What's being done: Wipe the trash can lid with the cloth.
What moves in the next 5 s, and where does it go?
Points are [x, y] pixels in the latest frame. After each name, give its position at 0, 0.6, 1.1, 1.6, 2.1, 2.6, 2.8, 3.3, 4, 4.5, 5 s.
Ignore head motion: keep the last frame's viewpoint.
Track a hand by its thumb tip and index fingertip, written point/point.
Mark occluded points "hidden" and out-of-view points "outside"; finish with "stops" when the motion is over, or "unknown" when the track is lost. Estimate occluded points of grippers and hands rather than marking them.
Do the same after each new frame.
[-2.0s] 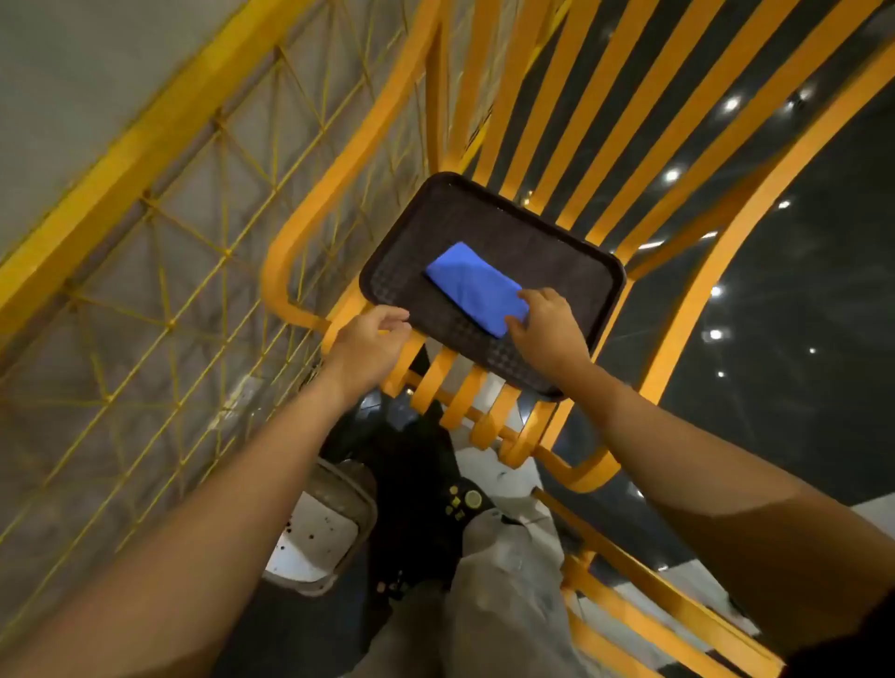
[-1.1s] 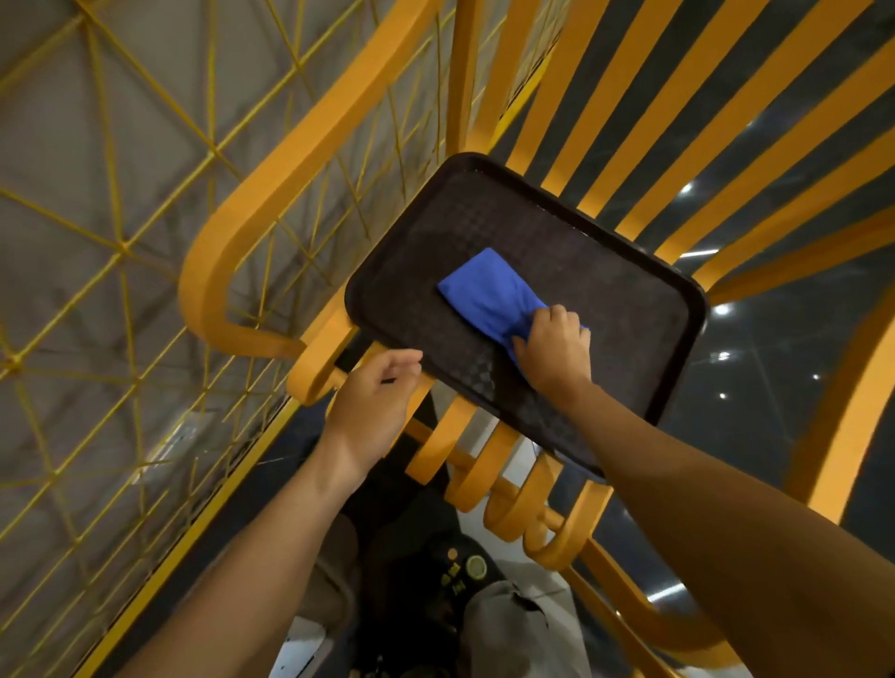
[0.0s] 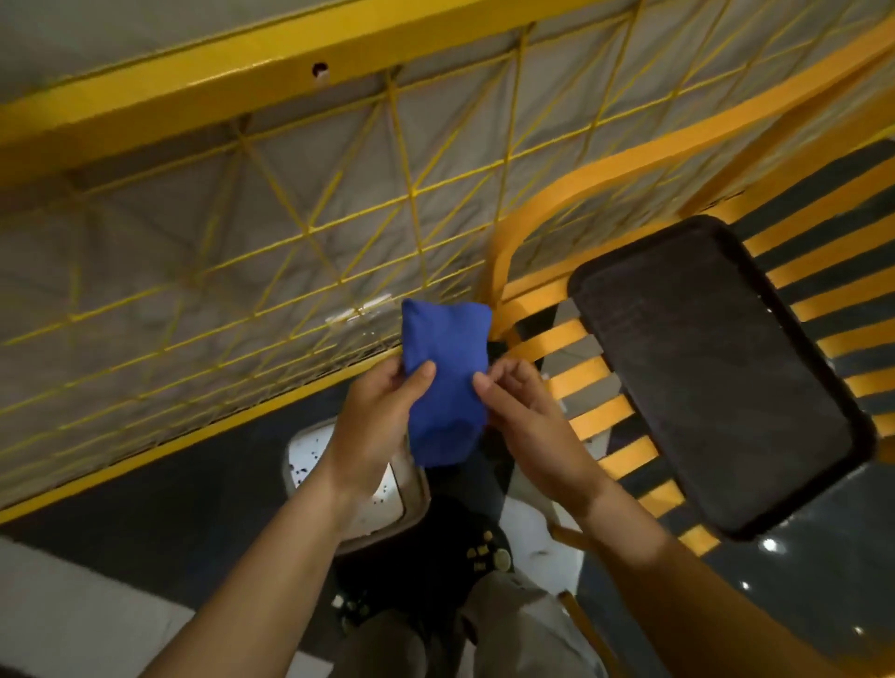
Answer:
blue cloth: [446, 380] [318, 439] [326, 477] [343, 574] [443, 492] [406, 465] [396, 444] [384, 459] [377, 476] [355, 451] [368, 491]
left hand: [432, 365]/[445, 354] [328, 459]/[301, 408] [315, 486]/[304, 483] [287, 608]/[299, 617] [320, 606]/[311, 603] [347, 537]/[312, 493] [364, 508]/[328, 450] [364, 493]/[339, 434] [365, 492]/[341, 434] [365, 500]/[318, 427] [365, 518]/[320, 429]
right hand: [466, 376]/[478, 383] [337, 453]/[319, 400] [330, 470]/[361, 437] [317, 627]/[268, 642] [436, 490]/[426, 493] [388, 484]/[394, 450] [381, 463]/[379, 423] [396, 474]/[375, 448] [383, 486]/[361, 463] [362, 464]/[343, 439] [384, 497]/[351, 482]

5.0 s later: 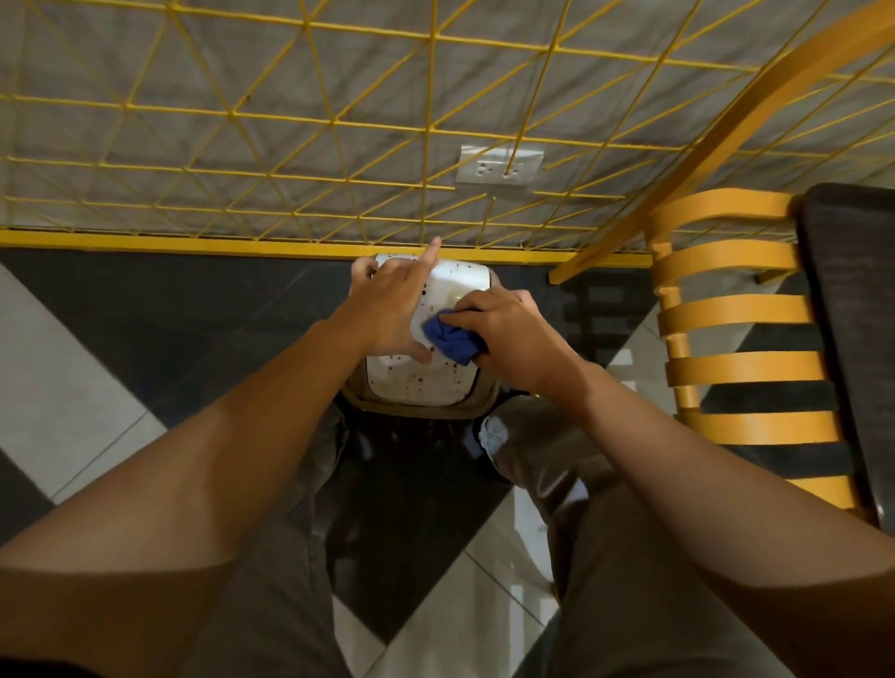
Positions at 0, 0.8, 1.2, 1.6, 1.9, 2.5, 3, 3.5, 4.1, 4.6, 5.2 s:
blue cloth: [454, 337] [413, 277] [475, 270] [439, 260] [441, 272] [407, 279] [406, 288] [407, 297] [422, 314] [370, 287] [390, 301]
left hand: [441, 364]/[436, 233] [426, 286]/[397, 229] [468, 284]/[475, 235] [431, 271]/[429, 229] [430, 289]/[431, 241] [398, 307]/[398, 260] [398, 321]/[397, 273] [398, 335]/[398, 283] [411, 353]/[414, 303] [368, 302]/[353, 263] [394, 332]/[380, 283]
right hand: [475, 348]/[442, 314] [485, 241]/[443, 264] [469, 318]/[477, 303] [470, 319]/[481, 277] stops

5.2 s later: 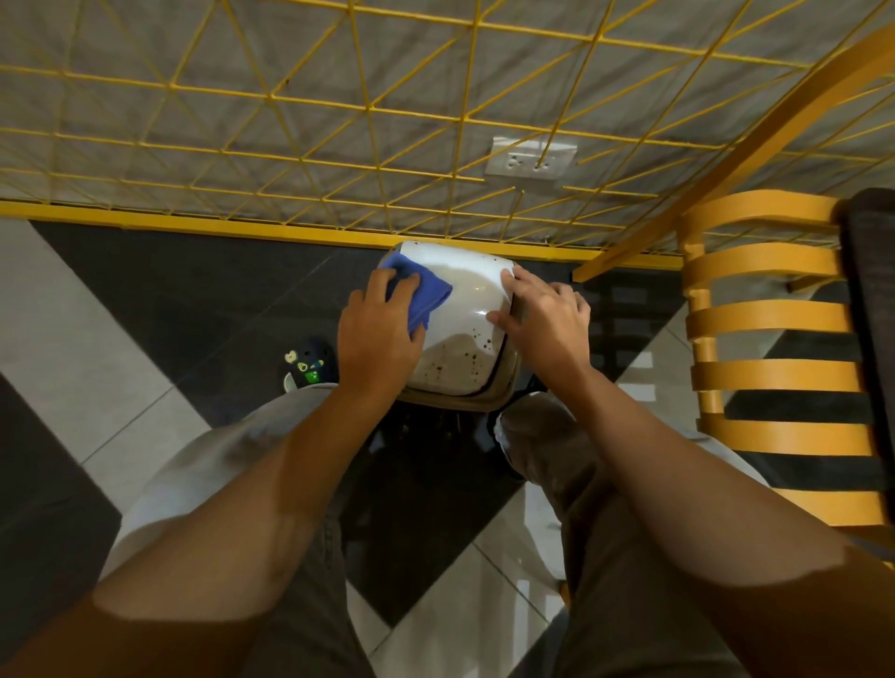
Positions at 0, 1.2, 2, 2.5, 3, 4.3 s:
blue cloth: [417, 289] [371, 313] [377, 283] [492, 321] [513, 287] [494, 317]
small beige trash can with white lid: [447, 324] [444, 317] [442, 287] stops
left hand: [419, 320]/[407, 271] [371, 312]/[381, 304] [379, 285]/[383, 272] [484, 327]/[501, 292] [468, 249]/[491, 226] [454, 251]/[485, 214]
right hand: [497, 309]/[507, 267] [504, 305]/[517, 297] [500, 276]/[528, 256] [477, 297]/[477, 287] [525, 304]/[518, 266] [509, 326]/[488, 290]

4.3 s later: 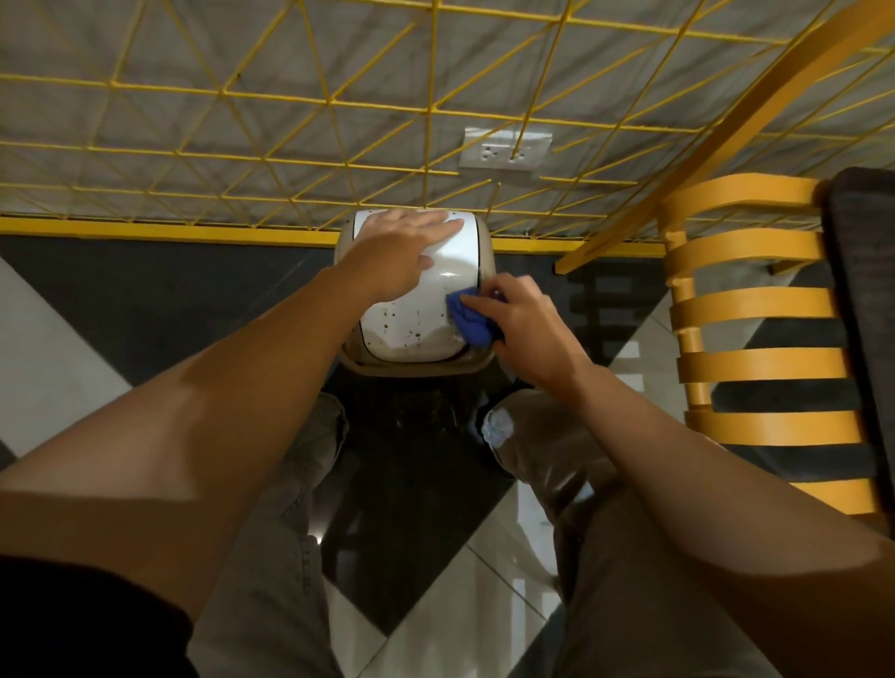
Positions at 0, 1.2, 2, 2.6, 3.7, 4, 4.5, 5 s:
blue cloth: [473, 317] [445, 330] [429, 333] [394, 309] [432, 341] [532, 288] [495, 271] [502, 289]
left hand: [427, 250]/[457, 210] [423, 255]/[420, 206] [416, 254]/[421, 206] [417, 253]/[422, 205] [417, 252]/[421, 206] [409, 249]/[411, 203] [449, 290]/[451, 204] [446, 289]/[452, 208]
right hand: [488, 326]/[465, 290] [477, 361]/[448, 325] [450, 351]/[429, 316] [407, 330]/[397, 293] [429, 348]/[429, 308] [527, 275]/[540, 256] [499, 258]/[504, 235] [513, 277]/[514, 258]

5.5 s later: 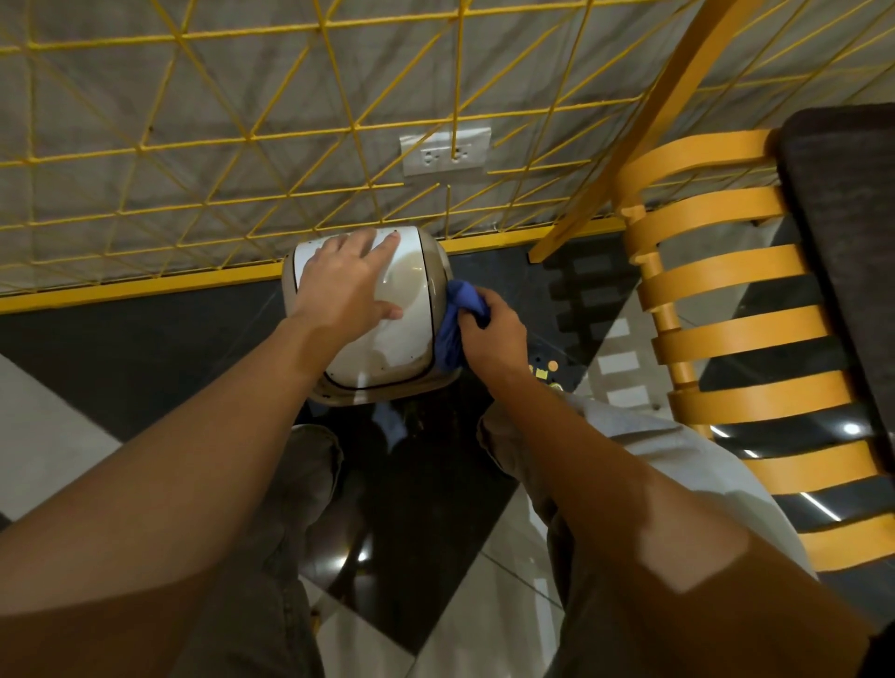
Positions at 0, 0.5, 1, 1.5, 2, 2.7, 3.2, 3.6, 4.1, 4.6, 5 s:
blue cloth: [460, 319] [468, 361] [445, 340] [305, 389] [290, 329] [297, 365] [399, 383] [431, 367] [440, 371] [391, 387] [390, 394]
left hand: [400, 307]/[392, 223] [402, 310]/[392, 224] [447, 295]/[394, 251] [326, 399]/[278, 370] [292, 346]/[276, 316] [302, 375]/[283, 350] [396, 429]/[394, 383] [422, 396]/[419, 355] [444, 393]/[423, 350] [394, 405]/[383, 370] [385, 411]/[376, 369]
right hand: [467, 310]/[470, 289] [470, 338]/[470, 322] [444, 315]/[444, 299] [383, 300]/[377, 247] [386, 313]/[372, 247] [387, 314]/[371, 246] [393, 312]/[370, 247] [399, 307]/[371, 247] stops

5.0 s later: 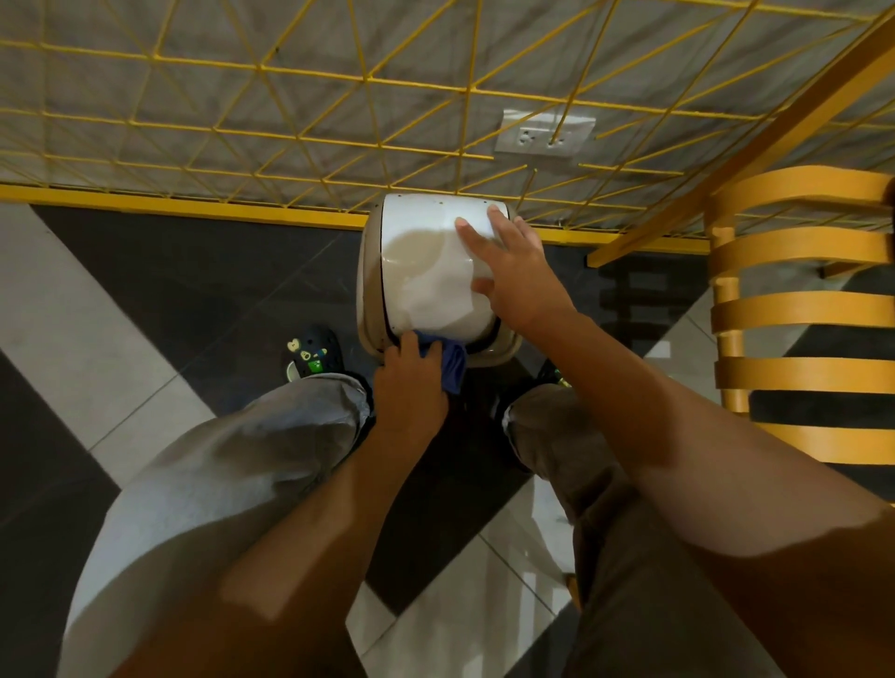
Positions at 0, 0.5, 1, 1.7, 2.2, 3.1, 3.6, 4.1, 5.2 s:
blue cloth: [443, 359] [424, 350] [433, 339] [442, 325] [495, 249] [372, 189] [454, 182] [413, 205] [555, 330]
left hand: [436, 375]/[434, 333] [423, 368]/[409, 331] [439, 352]/[429, 358] [448, 323]/[446, 310] [471, 258]/[461, 229] [419, 279]/[391, 214] [418, 273]/[380, 202] [420, 275]/[384, 205] [511, 315]/[516, 220]
right hand: [482, 278]/[462, 213] [481, 278]/[463, 213] [482, 279]/[463, 214] [467, 256]/[474, 214] [478, 231]/[501, 210] [377, 186]/[391, 180] [455, 180]/[467, 176] [411, 208]/[407, 175] [554, 300]/[539, 314]

